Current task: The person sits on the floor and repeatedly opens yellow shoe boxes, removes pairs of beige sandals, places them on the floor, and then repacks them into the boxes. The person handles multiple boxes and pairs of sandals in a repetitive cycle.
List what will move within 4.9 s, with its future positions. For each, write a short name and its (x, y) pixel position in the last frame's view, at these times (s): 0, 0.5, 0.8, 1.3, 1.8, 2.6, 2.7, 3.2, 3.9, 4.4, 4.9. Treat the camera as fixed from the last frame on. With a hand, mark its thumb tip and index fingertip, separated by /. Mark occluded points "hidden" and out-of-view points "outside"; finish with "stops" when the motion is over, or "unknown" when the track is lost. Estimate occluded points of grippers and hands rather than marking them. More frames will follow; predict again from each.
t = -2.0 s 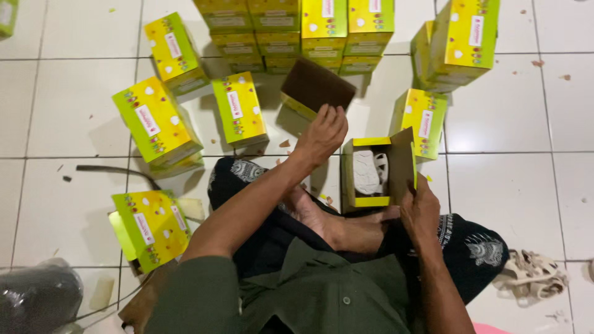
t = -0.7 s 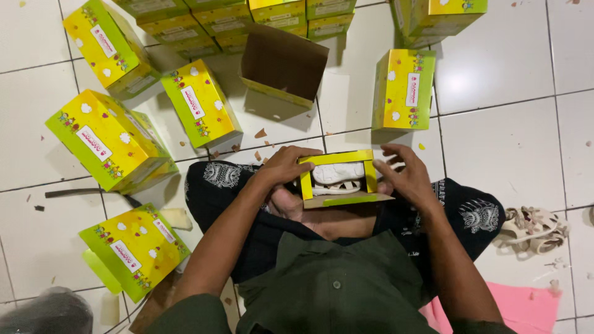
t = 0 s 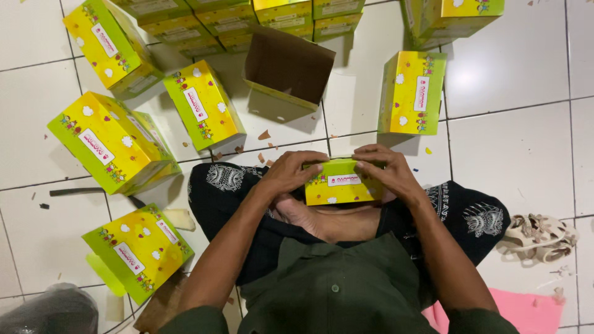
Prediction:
yellow-green shoe box: (343, 182) (339, 180) (339, 180) (530, 129) (521, 132) stops
yellow-green shoe box: (288, 72) (288, 72) (288, 72) (307, 107) (335, 116) stops
beige child's sandal: (536, 229) (536, 229) (536, 229) (536, 229) (520, 231) (471, 188) (460, 184) (476, 221) (435, 195) (374, 175) (344, 187)
beige child's sandal: (541, 249) (541, 249) (541, 249) (541, 249) (541, 249) (548, 243) (538, 239) (490, 243) (471, 212) (410, 182) (400, 180)
left hand: (319, 167)/(325, 158) (322, 164)/(323, 158) (309, 157)/(314, 148) (308, 134)/(313, 131) (351, 170)/(355, 153) (446, 169)/(463, 174) (434, 167)/(450, 169) (454, 210)/(465, 201) (411, 183)/(414, 184) (348, 163)/(368, 161) (326, 165)/(342, 160)
right hand: (358, 166)/(354, 156) (353, 160)/(360, 146) (356, 179)/(365, 156) (553, 144)/(543, 144) (490, 236)/(512, 246) (527, 242)/(536, 249) (527, 245)/(529, 251) (508, 271)/(522, 250) (495, 215)/(487, 196) (433, 180)/(425, 164) (403, 180)/(410, 160)

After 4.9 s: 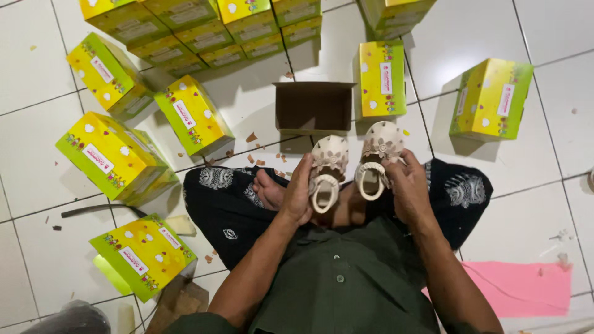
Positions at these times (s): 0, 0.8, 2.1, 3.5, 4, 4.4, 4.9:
yellow-green shoe box: (314, 108) (314, 108) (307, 104) (318, 164) (317, 164) (316, 163) (318, 172)
beige child's sandal: (328, 172) (305, 152) (295, 111) (313, 154) (313, 158) (310, 157) hidden
beige child's sandal: (379, 159) (308, 98) (310, 97) (313, 173) (316, 174) hidden hidden
left hand: (309, 154)/(325, 149) (319, 159)/(310, 127) (281, 109)/(269, 99) (297, 161)/(300, 134) (296, 157)/(302, 141) (298, 151)/(305, 144) (300, 160)/(307, 150)
right hand: (381, 157)/(387, 139) (323, 124)/(325, 117) (330, 94)/(326, 56) (335, 147)/(333, 134) (334, 140)/(335, 136) (335, 167)/(332, 152) (330, 153)/(326, 146)

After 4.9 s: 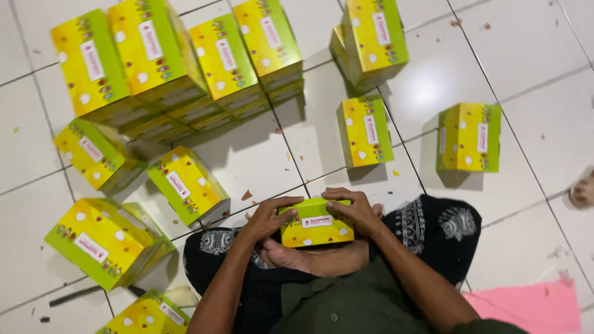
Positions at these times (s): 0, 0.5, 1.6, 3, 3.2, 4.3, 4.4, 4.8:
yellow-green shoe box: (316, 224) (316, 226) (315, 225) (304, 193) (305, 185) (293, 169) stops
yellow-green shoe box: (188, 186) (188, 186) (188, 186) (188, 186) (188, 186) (188, 186) (177, 172) (226, 151)
left hand: (297, 214)/(302, 202) (293, 210)/(298, 202) (295, 207)/(287, 197) (282, 212)/(272, 201) (283, 211)/(272, 201) (218, 178)/(166, 183) (209, 176)/(157, 182) (208, 169)/(170, 173)
right hand: (326, 205)/(321, 197) (324, 205)/(320, 199) (320, 200)/(321, 194) (319, 217)/(322, 180) (311, 208)/(322, 172) (300, 201)/(311, 162) (302, 202)/(312, 163) (300, 203)/(298, 183)

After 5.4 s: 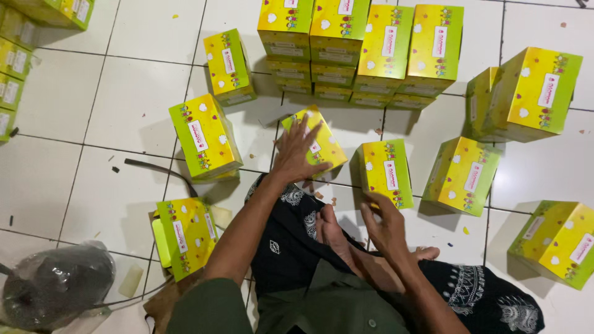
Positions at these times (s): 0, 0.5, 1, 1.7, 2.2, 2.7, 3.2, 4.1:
yellow-green shoe box: (315, 141) (326, 139) (345, 149) (335, 197) (338, 194) (333, 162) (322, 142) (322, 136)
yellow-green shoe box: (205, 135) (205, 135) (205, 135) (205, 135) (205, 135) (203, 124) (263, 203) (318, 191)
left hand: (326, 162)/(314, 118) (313, 142)/(318, 142) (308, 162)/(318, 152) (275, 171)/(325, 174) (308, 175)/(308, 164) (235, 131)/(170, 120) (242, 248)/(236, 170) (286, 200)/(290, 168)
right hand: (361, 204)/(367, 188) (338, 147)/(344, 139) (387, 163)/(382, 153) (326, 243)/(384, 184) (366, 211)/(361, 194) (345, 169)/(353, 160) (330, 170)/(327, 161) (368, 176)/(337, 171)

